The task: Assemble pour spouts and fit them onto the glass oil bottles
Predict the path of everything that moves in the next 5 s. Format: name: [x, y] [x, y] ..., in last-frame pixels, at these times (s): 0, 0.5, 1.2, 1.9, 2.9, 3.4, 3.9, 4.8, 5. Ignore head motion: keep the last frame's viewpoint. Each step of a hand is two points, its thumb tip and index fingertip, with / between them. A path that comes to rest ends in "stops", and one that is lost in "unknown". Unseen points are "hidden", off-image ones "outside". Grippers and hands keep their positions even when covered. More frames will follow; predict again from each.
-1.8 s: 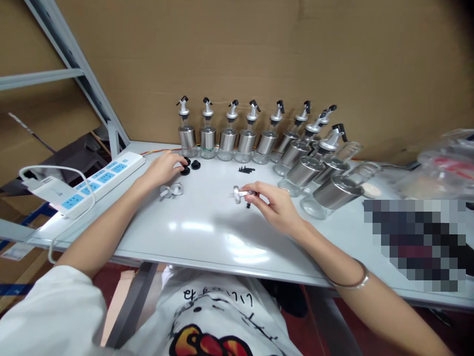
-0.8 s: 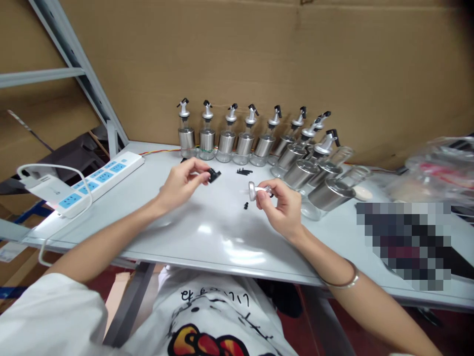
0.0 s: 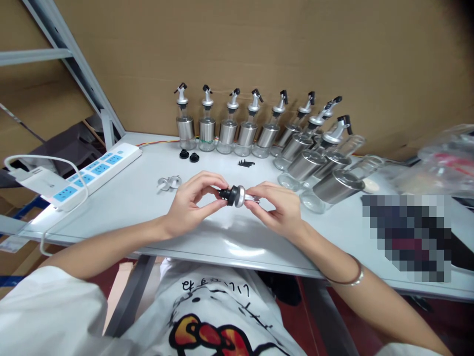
silver pour spout: [241, 197] [237, 200] [235, 201] [238, 205] [232, 198] [235, 202] [233, 200] [231, 199] [229, 202]
black ribbed stopper: [230, 196] [227, 199] [228, 201] [228, 202] [225, 197] [227, 201] [228, 200] [229, 203] [228, 207]
left hand: [226, 201]/[227, 190] [230, 207]/[230, 199] [232, 208]/[231, 201] [232, 206]/[231, 201] [230, 204]/[229, 201] [229, 204]/[228, 202] [234, 209]/[217, 204] [230, 207]/[228, 193] [227, 213]/[225, 199]
right hand: [245, 200]/[240, 198] [240, 203]/[237, 201] [237, 202]/[232, 207] [235, 200]/[237, 214] [234, 200]/[234, 208] [234, 198]/[237, 212] [234, 195]/[232, 193] [230, 205]/[229, 197] [229, 214]/[228, 203]

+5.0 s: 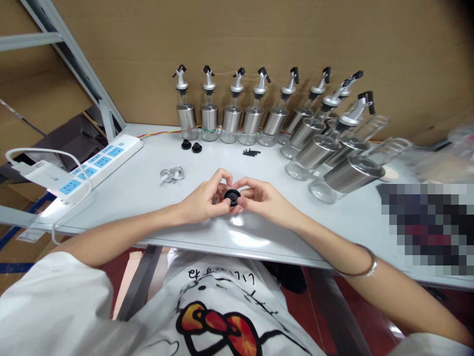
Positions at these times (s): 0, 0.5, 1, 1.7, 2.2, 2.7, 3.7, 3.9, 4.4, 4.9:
black ribbed stopper: [233, 198] [233, 205] [235, 199] [246, 188] [247, 190] [246, 188] [247, 195] [244, 189] [234, 198] [227, 200]
left hand: [232, 204]/[229, 189] [231, 214]/[223, 200] [233, 207]/[225, 193] [233, 184]/[229, 183] [238, 185]/[230, 200] [241, 192]/[233, 201] [237, 204]/[234, 196] [234, 188]/[229, 182] [236, 182]/[229, 182] [239, 182]/[230, 185]
right hand: [233, 205]/[233, 193] [232, 215]/[238, 204] [237, 210]/[240, 194] [241, 195]/[241, 174] [241, 198]/[239, 191] [245, 191]/[240, 194] [245, 179]/[249, 206] [245, 181]/[243, 198] [249, 173]/[246, 171] [254, 166]/[252, 153]

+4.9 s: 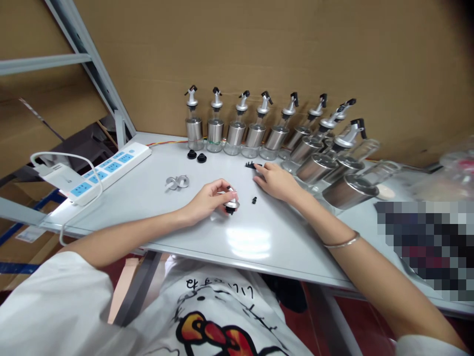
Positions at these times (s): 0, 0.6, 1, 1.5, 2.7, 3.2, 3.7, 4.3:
black spout lever: [253, 167] [259, 181] [260, 183] [243, 188] [239, 193] stops
left hand: [242, 194]/[233, 195] [239, 194]/[232, 195] [239, 199]/[231, 183] [242, 205]/[234, 184] [240, 199]/[229, 188] [240, 197]/[229, 188] [240, 197]/[228, 188] [237, 192]/[226, 189]
right hand: [256, 178]/[255, 166] [268, 182]/[264, 184] [269, 183]/[266, 185] [248, 193]/[250, 194] [242, 200]/[243, 200] [242, 200]/[238, 197] [232, 216]/[238, 195] [239, 207]/[238, 200]

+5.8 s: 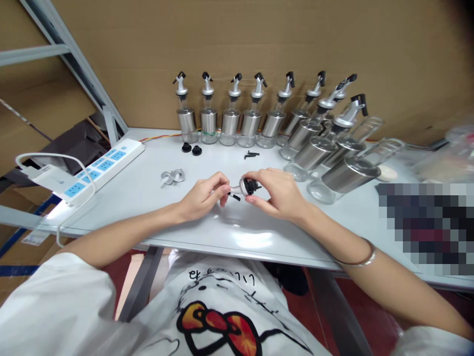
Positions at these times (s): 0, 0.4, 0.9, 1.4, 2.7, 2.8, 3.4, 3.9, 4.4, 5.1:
silver pour spout: [241, 187] [241, 189] [242, 193] [237, 192] outside [379, 85] [251, 127] [258, 160] [254, 159] [257, 162]
black ribbed stopper: [251, 186] [249, 188] [247, 191] hidden [468, 85] [358, 118] [245, 149] [251, 179] [248, 179] [252, 180]
black spout lever: [234, 197] [233, 200] [234, 204] [236, 197] outside [415, 64] [259, 106] [264, 138] [260, 140] [264, 141]
steel-sleeved glass oil bottle: [348, 175] [348, 175] [348, 175] [348, 175] [342, 183] [292, 202] [237, 209] stops
left hand: [231, 185]/[226, 193] [234, 192]/[226, 204] [237, 194]/[226, 204] [236, 180]/[223, 205] [244, 203]/[241, 184] [243, 235]/[249, 190] unknown
right hand: [245, 198]/[241, 182] [243, 201]/[245, 191] [250, 194]/[251, 200] [238, 198]/[234, 185] unknown

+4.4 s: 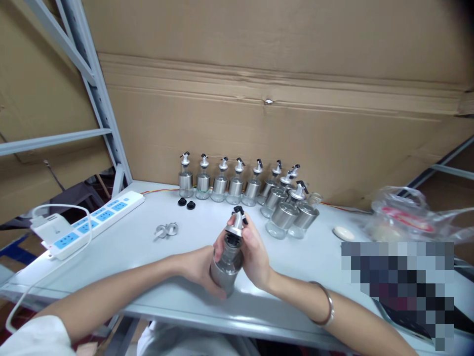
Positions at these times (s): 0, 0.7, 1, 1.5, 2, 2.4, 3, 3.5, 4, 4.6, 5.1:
silver pour spout: [236, 223] [237, 227] [237, 235] [235, 240] [238, 239] [253, 242] [254, 244] [296, 246] [281, 210] [270, 185] [290, 183]
black ribbed stopper: [233, 238] [235, 240] [234, 248] hidden hidden hidden hidden hidden hidden hidden hidden
black spout lever: [239, 211] [240, 215] [243, 226] [238, 231] [243, 230] [263, 232] [259, 235] [308, 239] [288, 202] [274, 177] [295, 176]
steel-sleeved glass oil bottle: [226, 267] [227, 267] [227, 269] [227, 272] [226, 272] [226, 274] [242, 273] [278, 271] [269, 234] [261, 207] [281, 204]
steel-sleeved glass oil bottle: [305, 218] [305, 218] [305, 218] [305, 218] [305, 218] [305, 218] [305, 218] [319, 236] [333, 257] [330, 262] [325, 260]
steel-sleeved glass oil bottle: hidden hidden hidden hidden hidden hidden hidden [304, 219] [312, 229] [313, 236] [311, 234]
glass oil bottle with spout: [284, 216] [284, 216] [284, 216] [284, 216] [284, 216] [284, 216] [284, 216] [284, 216] [284, 216] [284, 216] [300, 213]
left hand: [226, 298]/[231, 276] [227, 297]/[239, 271] [228, 294]/[234, 274] [227, 296]/[231, 276] [228, 298]/[235, 271] [227, 304]/[240, 259] [235, 290]/[241, 271] [272, 289]/[264, 275] unknown
right hand: [242, 225]/[230, 227] [241, 232]/[233, 226] [241, 239]/[234, 230] [240, 244]/[236, 237] [238, 244]/[229, 231] [247, 267]/[238, 220] [312, 191]/[303, 184] [329, 209]/[317, 200] [346, 222]/[334, 217] [354, 226]/[333, 216] [350, 226]/[328, 212]

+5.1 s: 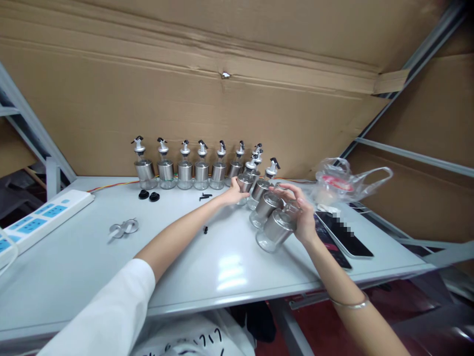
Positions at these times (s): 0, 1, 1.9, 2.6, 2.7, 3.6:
steel-sleeved glass oil bottle: [276, 229] [260, 210] stops
steel-sleeved glass oil bottle: [265, 209] [253, 191] [248, 193] stops
silver pour spout: [130, 226] [130, 226] [130, 226] [128, 226] [130, 227] [175, 228]
left hand: [251, 196]/[241, 177] [261, 190]/[235, 173] [252, 193]/[234, 171] [134, 239]/[134, 222] [134, 239]/[132, 225] [178, 241]/[173, 231]
right hand: [295, 196]/[280, 187] [294, 179]/[279, 174] [295, 169]/[289, 168] [179, 350]/[145, 286] [178, 348]/[144, 289] [183, 321]/[146, 291]

